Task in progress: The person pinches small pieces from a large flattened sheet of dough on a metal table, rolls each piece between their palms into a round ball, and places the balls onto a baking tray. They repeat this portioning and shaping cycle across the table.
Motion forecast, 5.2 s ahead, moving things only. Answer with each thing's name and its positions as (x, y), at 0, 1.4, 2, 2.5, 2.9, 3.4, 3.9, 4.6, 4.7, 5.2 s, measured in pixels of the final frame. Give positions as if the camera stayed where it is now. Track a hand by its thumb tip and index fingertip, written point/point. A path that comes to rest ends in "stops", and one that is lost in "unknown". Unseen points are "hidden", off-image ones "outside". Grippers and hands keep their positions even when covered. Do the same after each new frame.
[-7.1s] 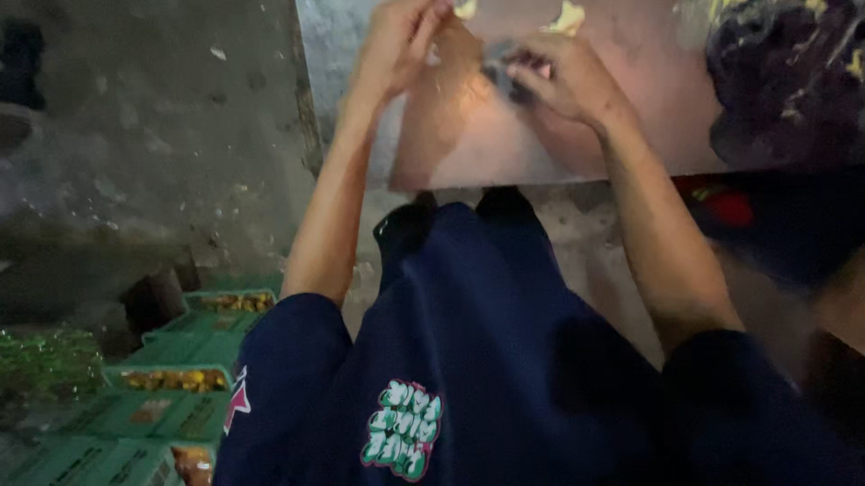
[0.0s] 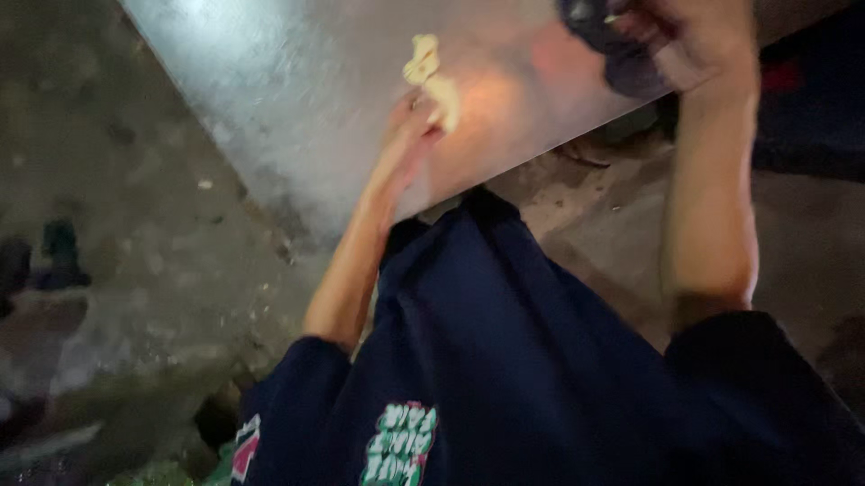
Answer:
small dough piece: (442, 103) (400, 162) (404, 147) (403, 141) (405, 141) (413, 154) (414, 155) (410, 148) (440, 122) (493, 94)
left hand: (435, 100)/(442, 85) (403, 153)/(402, 135) (398, 149)/(393, 128) (392, 153)/(389, 135) (393, 154)/(390, 126) (403, 141)/(398, 138) (408, 169)/(407, 136) (406, 157)/(384, 111) (399, 159)/(384, 123) (343, 190)/(345, 174)
right hand: (607, 25)/(608, 7) (390, 162)/(371, 133) (413, 139)/(412, 122) (668, 34)/(653, 40) (609, 102)/(614, 89) (415, 150)/(406, 133) (418, 151)/(413, 138) (424, 148)/(419, 137) (454, 122)/(452, 111) (500, 94)/(502, 86)

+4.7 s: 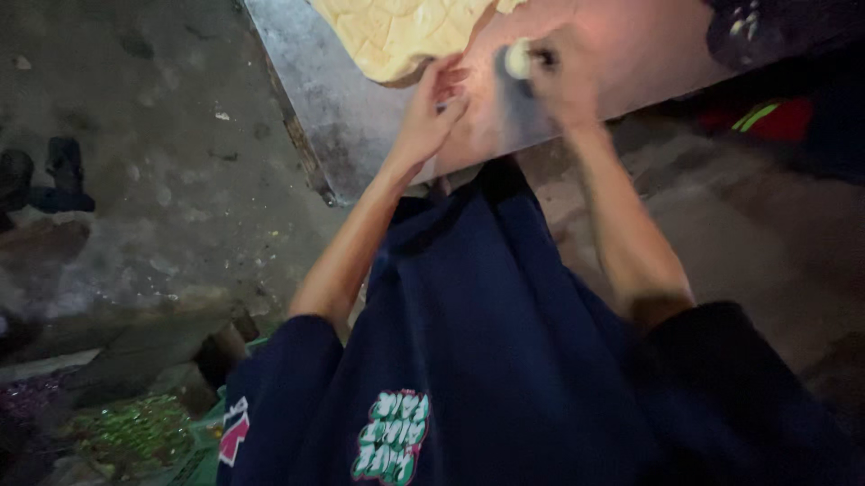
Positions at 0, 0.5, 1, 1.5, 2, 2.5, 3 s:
small dough piece: (518, 59) (584, 33) (579, 37) (584, 37) (578, 38) hidden hidden
small dough piece: (511, 5) (511, 5) (511, 5) (511, 5) (511, 5) (482, 30) (454, 54)
left hand: (467, 96)/(458, 51) (398, 124)/(400, 108) (370, 148)/(373, 136) (432, 135)/(438, 121) (548, 41)/(532, 53) (525, 7)/outside (451, 27)/(453, 6)
right hand: (533, 62)/(535, 48) (593, 35)/(597, 25) (580, 36)/(582, 23) (587, 52)/(593, 26) (587, 43)/(600, 21) unknown

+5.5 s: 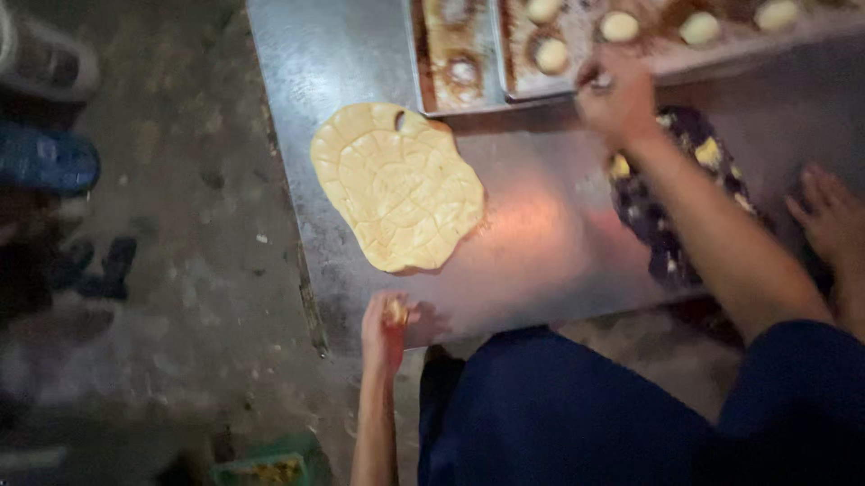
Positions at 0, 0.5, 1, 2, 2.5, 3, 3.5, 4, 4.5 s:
small dough piece: (395, 312) (392, 305) (434, 296) (514, 279) (520, 268) (526, 257) (621, 234) (557, 259) (545, 286)
small lump of purple filling: hidden hidden hidden hidden hidden hidden (625, 247) (557, 259) hidden
left hand: (383, 298)/(395, 292) (392, 279)/(409, 290) (396, 264)/(392, 300) (519, 268)/(526, 269) (489, 256)/(489, 281) (544, 235)/(539, 249) (610, 246)/(625, 220) (552, 259)/(564, 234) (538, 285)/(547, 270)
right hand: (591, 80)/(586, 81) (665, 317)/(693, 319) (702, 295)/(721, 293) (728, 297)/(726, 268) (739, 283)/(749, 275) (784, 254)/(834, 234) (624, 253)/(630, 210) (574, 296)/(582, 266) (550, 278)/(554, 271)

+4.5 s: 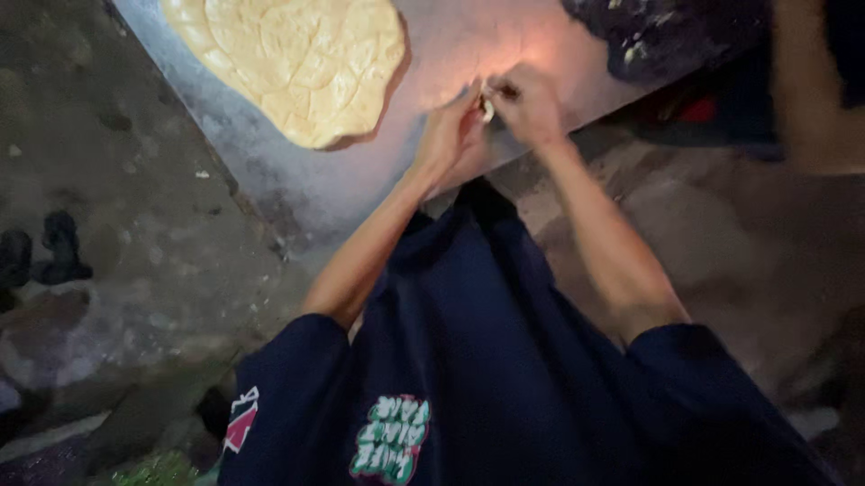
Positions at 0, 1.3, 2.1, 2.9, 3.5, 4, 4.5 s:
small dough piece: (485, 108) (485, 98) (466, 47) (470, 62) (476, 52) hidden hidden
left hand: (476, 108)/(482, 87) (479, 90)/(485, 65) (450, 54)/(462, 18) (456, 93)/(459, 70) (463, 75)/(483, 56) (349, 168)/(349, 154) (314, 191)/(307, 183)
right hand: (488, 96)/(490, 86) (490, 97)/(489, 85) (473, 64)/(467, 33) outside (499, 40)/(505, 33) unknown

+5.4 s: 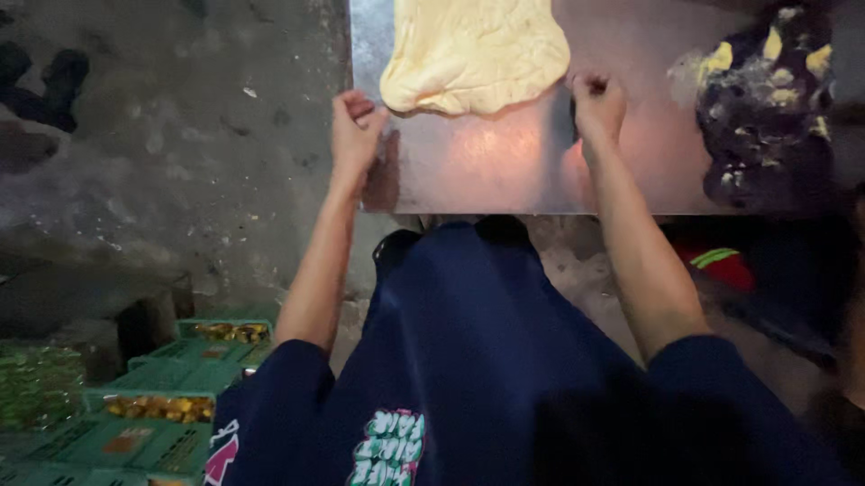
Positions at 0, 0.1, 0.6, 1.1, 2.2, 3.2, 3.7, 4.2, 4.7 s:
large flattened dough sheet: (473, 47) (473, 47) (470, 72) (460, 60) (448, 42) (453, 29) stops
small dough piece: hidden hidden hidden hidden (698, 74) (642, 99) (649, 101) stops
small dough piece: hidden hidden hidden hidden hidden (473, 110) (512, 149) (514, 142) (521, 139)
left hand: (390, 100)/(363, 83) (396, 106)/(371, 88) (410, 119)/(389, 102) (477, 94)/(470, 64) (581, 39)/(583, 20) (463, 104)/(474, 88) (518, 132)/(524, 133) (520, 105)/(524, 125) (511, 112)/(523, 124)
right hand: (575, 59)/(586, 60) (560, 70)/(571, 71) (525, 116)/(541, 109) outside (711, 75)/(716, 62) (634, 124)/(657, 100) (730, 194)/(747, 181) (733, 189)/(747, 189) (750, 201)/(757, 191)

